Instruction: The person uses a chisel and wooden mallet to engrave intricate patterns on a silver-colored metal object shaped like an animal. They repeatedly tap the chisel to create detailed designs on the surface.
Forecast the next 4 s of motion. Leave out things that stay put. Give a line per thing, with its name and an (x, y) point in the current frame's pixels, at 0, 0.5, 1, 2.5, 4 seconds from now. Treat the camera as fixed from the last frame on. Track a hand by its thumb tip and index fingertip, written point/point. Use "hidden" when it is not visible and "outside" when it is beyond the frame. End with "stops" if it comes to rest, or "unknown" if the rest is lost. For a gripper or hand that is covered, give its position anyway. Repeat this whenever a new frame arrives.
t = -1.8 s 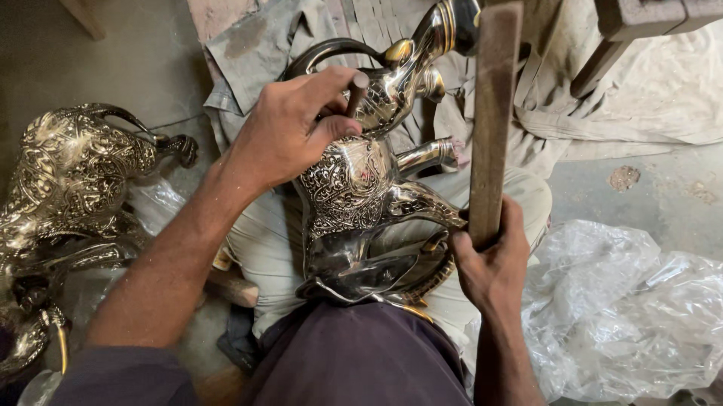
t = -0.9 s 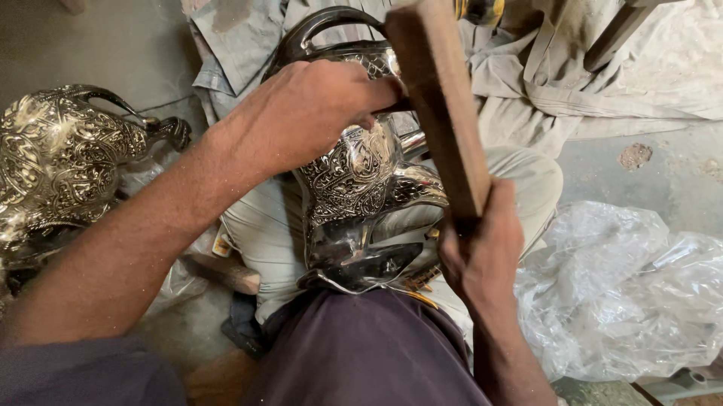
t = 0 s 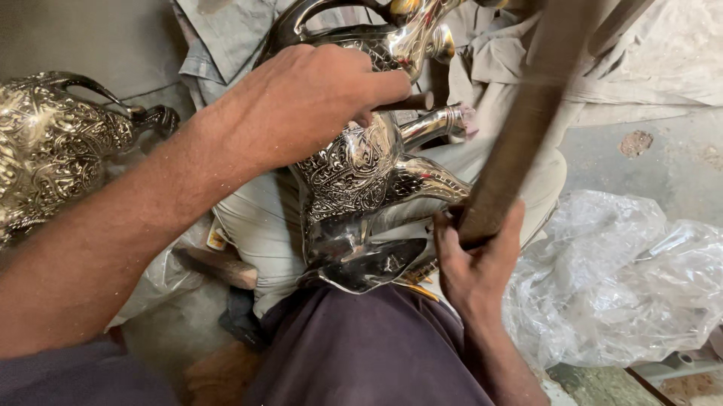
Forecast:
wooden mallet stick: (525, 118) (456, 126) (517, 130) (506, 25) (269, 80)
small engraving chisel: (398, 103) (398, 110) (401, 114) (269, 117) (287, 150)
left hand: (366, 101)/(388, 84) (367, 107)/(385, 91) (369, 106)/(384, 98) (307, 118)/(282, 105) (315, 124)/(297, 110)
right hand: (448, 227)/(480, 194) (446, 221)/(482, 189) (445, 221)/(474, 197) (475, 139)/(506, 72) (441, 68)/(446, 54)

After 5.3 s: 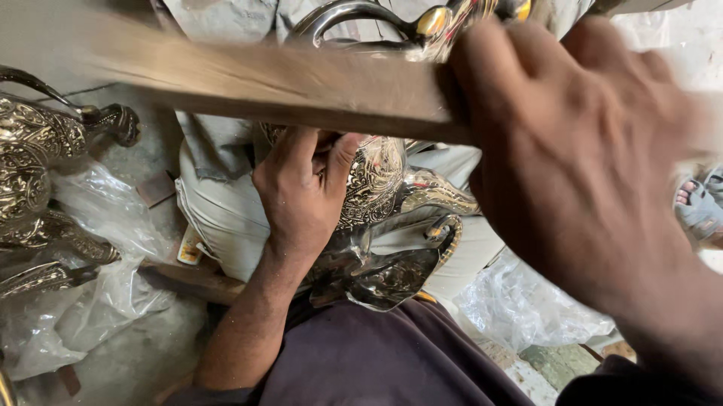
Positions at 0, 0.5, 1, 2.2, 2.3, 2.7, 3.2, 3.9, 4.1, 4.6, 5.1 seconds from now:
wooden mallet stick: (339, 90) (350, 99) (534, 29) (429, 3) (385, 15) (342, 32) (405, 20) (299, 69) (310, 69) (261, 82) (284, 101)
small engraving chisel: (325, 140) (331, 127) (338, 110) (295, 95) (292, 92) (283, 100) (282, 108) (275, 120) (275, 119) (270, 129) (279, 145)
left hand: (357, 132)/(337, 107) (315, 116)/(298, 111) (358, 131)/(342, 90) (316, 115)/(286, 80) (318, 120)/(281, 84) (307, 118)/(272, 90) (307, 126)/(285, 114) (303, 127)/(281, 124) (300, 129)/(283, 126) (304, 136)/(288, 130) (307, 141)/(284, 133)
right hand: (500, 83)/(505, 69) (541, 121)/(550, 92) (553, 121)/(591, 96) (470, 60)/(456, 35) (501, 44)/(499, 46) (497, 32)/(470, 6) (501, 45)/(462, 13) (439, 36)/(436, 17) (453, 33)/(427, 2) (483, 46)/(423, 14) (480, 72)/(421, 35)

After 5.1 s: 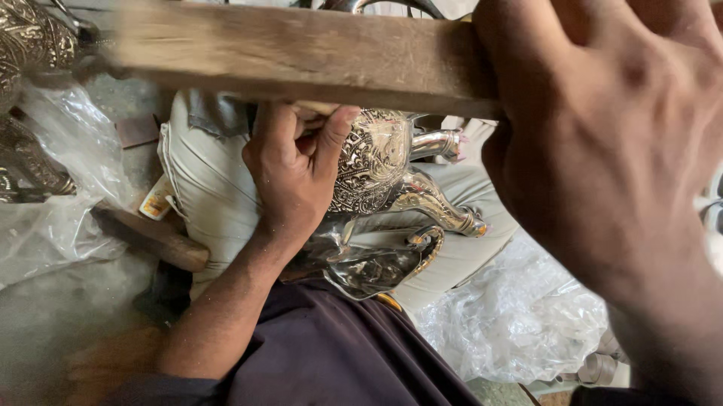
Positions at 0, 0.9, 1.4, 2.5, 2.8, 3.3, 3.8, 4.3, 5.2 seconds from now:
wooden mallet stick: (350, 62) (361, 94) (335, 108) (318, 122) (381, 139) (325, 165) (411, 146) (396, 250) (445, 191)
small engraving chisel: (316, 108) hidden hidden hidden hidden hidden hidden (316, 149) (331, 149)
left hand: (346, 111)/(323, 98) (342, 128)/(321, 134) (343, 139)/(327, 144) (342, 141)/(323, 137) (328, 156)/(309, 149) (329, 149)/(321, 143) (347, 141)/(338, 132) (366, 122)/(339, 120) (375, 137)/(356, 126)
right hand: (536, 84)/(501, 35) (520, 93)/(514, 67) (514, 108)/(518, 84) (545, 112)/(533, 93) (538, 120)/(528, 99) (527, 133)/(528, 116) (513, 142)/(524, 125) (508, 152)/(532, 134) (531, 165)/(540, 135)

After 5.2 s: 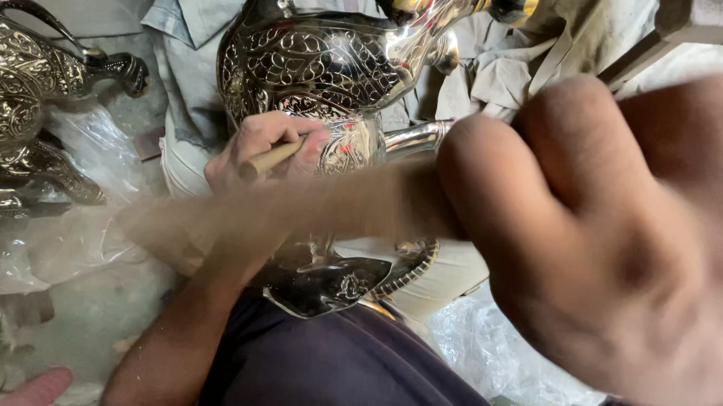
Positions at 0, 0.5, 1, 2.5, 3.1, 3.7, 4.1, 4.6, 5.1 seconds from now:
wooden mallet stick: (339, 205) (337, 200) (291, 275) (296, 250) (334, 187) (392, 157) (552, 205) (576, 197) (721, 100)
small engraving chisel: (275, 157) (279, 150) (275, 150) (307, 156) hidden hidden (207, 115) (174, 141) (302, 102)
left hand: (326, 138)/(301, 129) (325, 145)/(302, 134) (325, 131)/(298, 126) (349, 140)/(328, 134) (356, 136)/(341, 129) (381, 155)/(386, 138) (258, 96)/(236, 89) (198, 145)/(168, 126) (337, 98)/(309, 87)
right hand: (463, 164)/(450, 126) (498, 170)/(520, 177) (470, 157)/(476, 118) (471, 150)/(493, 133) (521, 136)/(542, 141) (531, 128)/(550, 149) (553, 219)/(572, 212) (514, 225)/(532, 227) (538, 211)/(617, 169)

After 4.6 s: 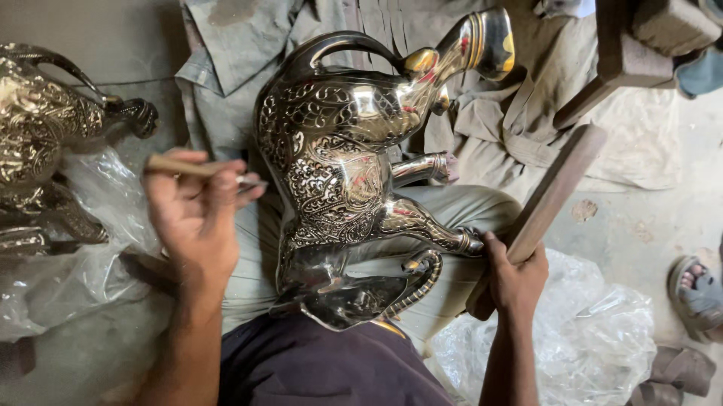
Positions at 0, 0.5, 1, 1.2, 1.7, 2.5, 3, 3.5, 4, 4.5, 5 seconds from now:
wooden mallet stick: (542, 212) (620, 124) (295, 163) (297, 166) (310, 182) (327, 139) (316, 171) (318, 169) (350, 152) (333, 164) (325, 201)
small engraving chisel: (203, 170) (313, 135) hidden hidden hidden hidden hidden hidden hidden hidden hidden
left hand: (224, 173)/(198, 158) (341, 130)/(319, 123) (333, 143)/(326, 124) (341, 140)/(330, 126) (343, 144)/(325, 142) (345, 150)/(329, 153) (329, 155)/(324, 152) (332, 147)/(330, 138) (334, 153)/(332, 150) (330, 152)/(330, 140) (339, 147)/(338, 133)
right hand: (493, 239)/(509, 241) (506, 216)/(562, 179) (457, 122)/(434, 98) (461, 144)/(448, 114) (478, 159)/(472, 126) (482, 167)/(474, 133) (482, 167)/(474, 129) (488, 171)/(481, 135) (499, 173)/(490, 133) (507, 170)/(500, 130) (495, 165)/(488, 119)

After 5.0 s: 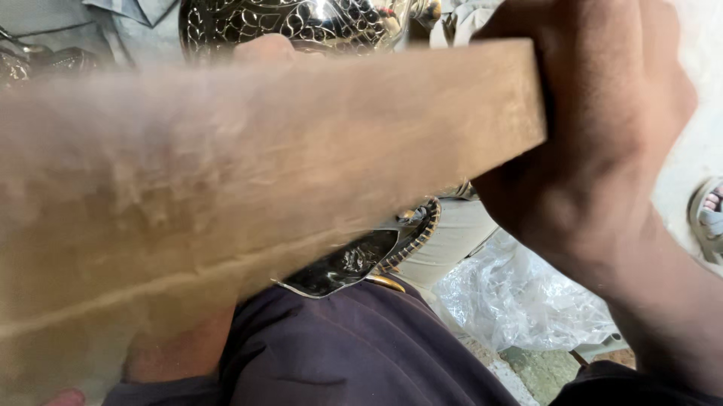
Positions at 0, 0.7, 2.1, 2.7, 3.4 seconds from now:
wooden mallet stick: (294, 169) (302, 161) (464, 69) (568, 125) (565, 135)
small engraving chisel: hidden (291, 97) (233, 72) (157, 6) hidden
left hand: (309, 94)/(305, 75) (318, 95)/(311, 77) (291, 75)/(274, 76) (206, 27)/(162, 1) unknown
right hand: (508, 99)/(502, 32) (481, 108)/(483, 64) (541, 138)/(583, 109) (462, 215)/(485, 205) (447, 230)/(480, 217)

